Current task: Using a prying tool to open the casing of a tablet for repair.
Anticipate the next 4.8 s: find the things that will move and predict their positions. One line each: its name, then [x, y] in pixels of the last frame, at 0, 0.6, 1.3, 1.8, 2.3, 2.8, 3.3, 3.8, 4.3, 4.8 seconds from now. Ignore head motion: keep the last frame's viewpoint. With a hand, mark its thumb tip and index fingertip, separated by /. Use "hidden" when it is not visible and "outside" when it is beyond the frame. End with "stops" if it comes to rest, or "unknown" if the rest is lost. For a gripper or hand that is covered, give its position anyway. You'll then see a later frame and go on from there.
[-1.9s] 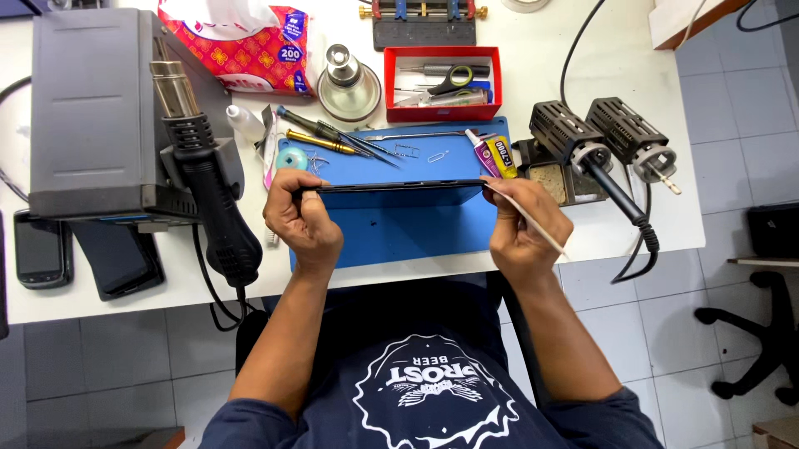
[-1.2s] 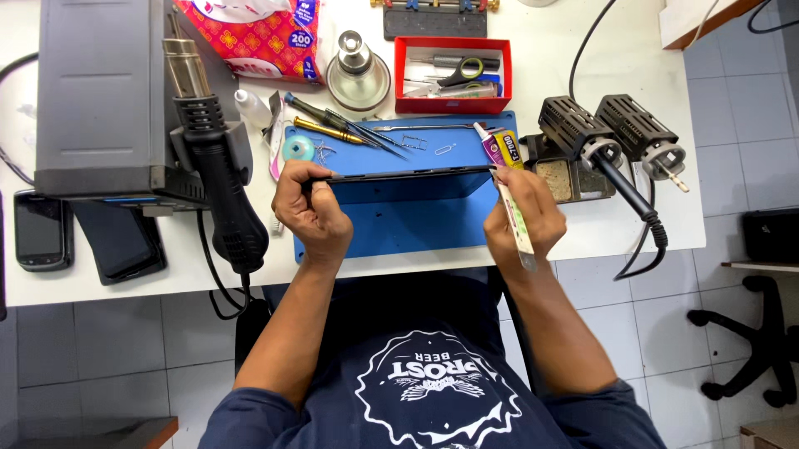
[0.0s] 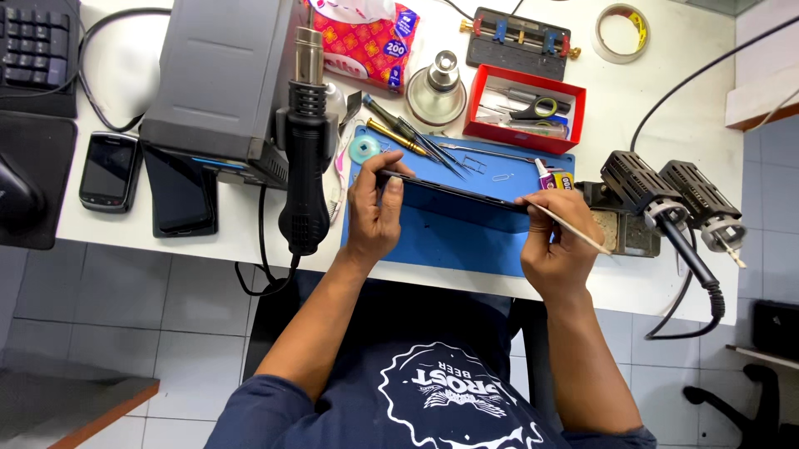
black tablet: [454, 200] [456, 200] [470, 201] [470, 205] [486, 211] [494, 209] [502, 196] [503, 195] [496, 200] [495, 198]
flat metal prying tool with green label: [566, 226] [584, 232] [501, 242] [497, 244] [478, 251] [456, 250] [451, 259] [492, 228] [466, 237] [436, 246]
left hand: [391, 178]/[398, 157] [408, 189]/[402, 170] [432, 197]/[414, 188] [435, 203]/[419, 193] [438, 204]/[422, 193] [442, 205]/[431, 194] [450, 201]/[439, 194] [459, 196]/[440, 192] [463, 201]/[444, 202] [444, 194]/[439, 191]
right hand: [528, 200]/[523, 207] [538, 199]/[534, 203] [459, 207]/[458, 209] [448, 209]/[450, 211] [445, 203]/[441, 211] [435, 207]/[430, 205] [436, 205]/[435, 208] [447, 186]/[444, 196] [449, 202]/[440, 200] [449, 183]/[428, 192]

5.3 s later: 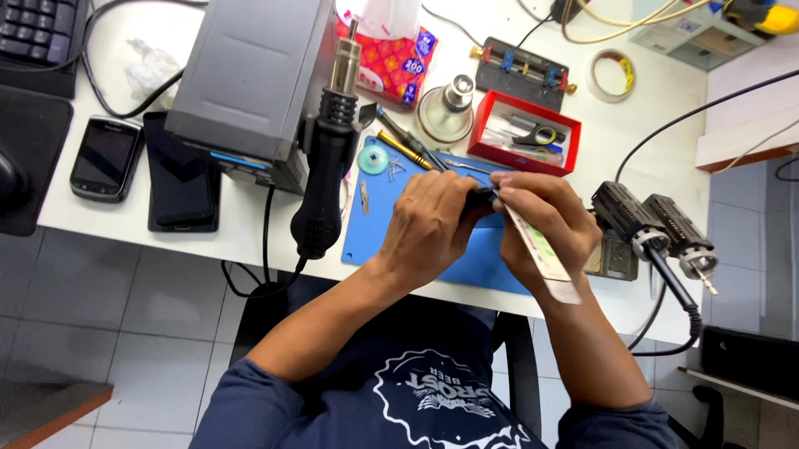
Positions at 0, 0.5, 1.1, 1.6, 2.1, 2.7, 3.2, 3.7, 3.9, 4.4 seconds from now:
black tablet: [489, 203] [508, 194] [507, 182] [485, 209] [494, 209] [483, 214] [499, 210] [472, 189] [473, 193] [491, 204]
flat metal prying tool with green label: [538, 249] [631, 223] [656, 202] [587, 252] [588, 255] [603, 254] [626, 272] [608, 266] [602, 280] [592, 268]
left hand: [487, 197]/[474, 189] [469, 203]/[440, 162] [496, 122]/[484, 136] [517, 149]/[500, 141] [525, 159]/[502, 144] [512, 145]/[495, 145] [513, 150]/[496, 157] [455, 109]/[465, 132] [425, 120]/[455, 127] [467, 192]/[412, 141]
right hand: [504, 190]/[495, 192] [584, 182]/[581, 178] [594, 168]/[600, 164] [552, 222]/[565, 211] [560, 224]/[564, 216] [562, 220]/[563, 213] [584, 236]/[584, 226] [581, 232]/[568, 222] [579, 246]/[568, 226] [581, 241]/[576, 222]

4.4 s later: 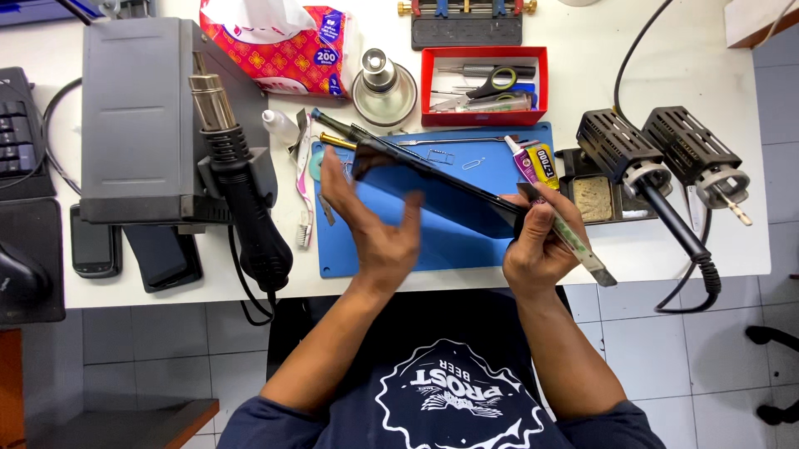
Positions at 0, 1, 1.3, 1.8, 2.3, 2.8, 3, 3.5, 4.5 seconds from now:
black tablet: [437, 190] [415, 188] [413, 188] [416, 188] [428, 189] [430, 190] [430, 190] [422, 184] [415, 184]
flat metal prying tool with green label: [567, 233] [586, 247] [572, 245] [565, 243] [562, 269] [557, 257] [555, 256] [567, 249] [564, 251]
left hand: [404, 185]/[323, 152] [474, 203]/[461, 184] [473, 201]/[458, 186] [497, 204]/[506, 187] [507, 202]/[514, 189] [506, 202]/[516, 188] [504, 202]/[515, 188] [496, 202]/[495, 200] [486, 200]/[481, 194]
right hand: [547, 206]/[541, 183] [548, 226]/[548, 211] [522, 220]/[528, 212] [523, 220]/[528, 214] [527, 215]/[529, 215] [525, 210]/[522, 209] stops

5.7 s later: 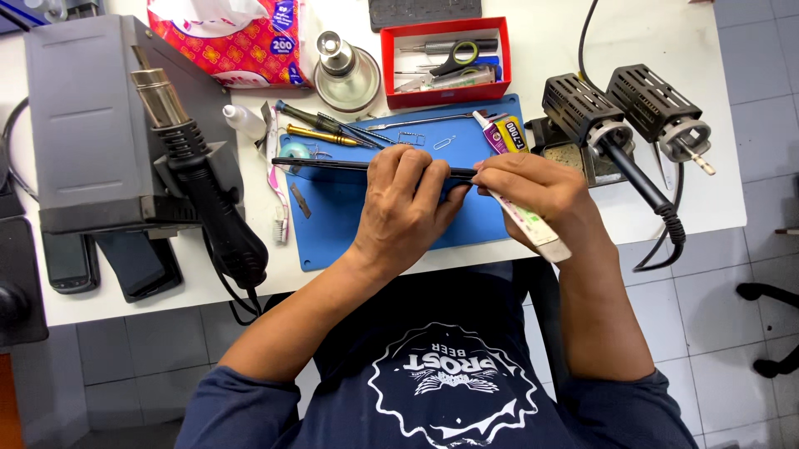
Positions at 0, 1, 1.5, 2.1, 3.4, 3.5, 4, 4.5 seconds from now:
black tablet: [372, 170] [375, 170] [379, 171] [382, 172] stops
flat metal prying tool with green label: [524, 220] [504, 231] [512, 225] [517, 221] [508, 227] [505, 231] [515, 204] [523, 217]
left hand: [462, 179]/[442, 174] [463, 186]/[444, 177] [461, 181]/[442, 176] [476, 187]/[446, 181] [487, 179]/[455, 183] [483, 181]/[454, 187] [480, 181]/[453, 182] [461, 184]/[449, 185]
right hand: [492, 177]/[474, 186] [477, 181]/[480, 178] [483, 186]/[480, 181] [478, 188]/[477, 188] [480, 182]/[476, 187] [488, 185]/[478, 192] [484, 187]/[483, 183] [480, 190]/[484, 189]

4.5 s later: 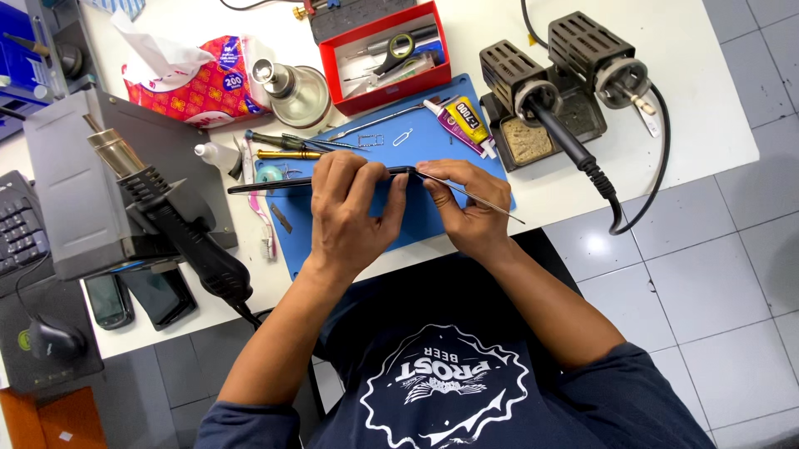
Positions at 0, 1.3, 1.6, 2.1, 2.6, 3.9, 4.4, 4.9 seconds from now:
black tablet: [321, 181] [305, 185] [319, 183] [362, 181] [366, 182] [368, 178] [371, 169] [363, 182]
flat metal prying tool with green label: [469, 196] [441, 165] [434, 171] [428, 189] [329, 211] [300, 257] [286, 259] [288, 213]
left hand: [399, 175]/[386, 178] [371, 179]/[369, 176] [277, 208]/[215, 200] [317, 191]/[309, 186] [332, 192]/[319, 186] [336, 189]/[324, 189] [336, 190]/[326, 184] [330, 191]/[322, 189]
right hand: [421, 177]/[424, 175] [394, 147]/[391, 142] [393, 148]/[394, 141] [391, 136]/[394, 131] [295, 203]/[290, 205] [274, 218]/[276, 217] [266, 226]/[272, 219] [277, 195]/[273, 216]

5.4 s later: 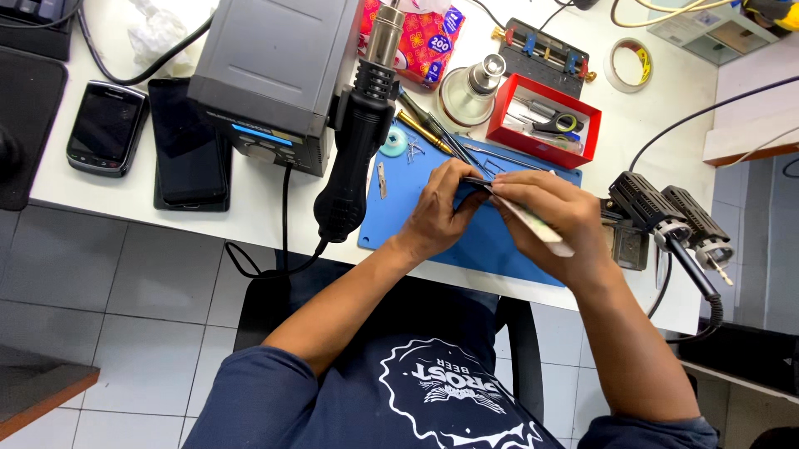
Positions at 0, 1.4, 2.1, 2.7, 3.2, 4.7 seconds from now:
black tablet: [531, 200] [523, 207] [503, 197] [514, 185] [552, 176] [536, 187]
flat metal prying tool with green label: [531, 221] [470, 216] [518, 189] [597, 193] [687, 253] [650, 257]
left hand: [491, 193]/[480, 185] [476, 194]/[480, 184] [489, 200]/[478, 185] [507, 185]/[486, 170] [560, 154]/[509, 75] [567, 178]/[566, 108]
right hand: [491, 194]/[489, 198] [486, 186]/[468, 198] [492, 193]/[481, 191] [527, 178]/[529, 177] [622, 205]/[630, 206] [613, 230]/[607, 219]

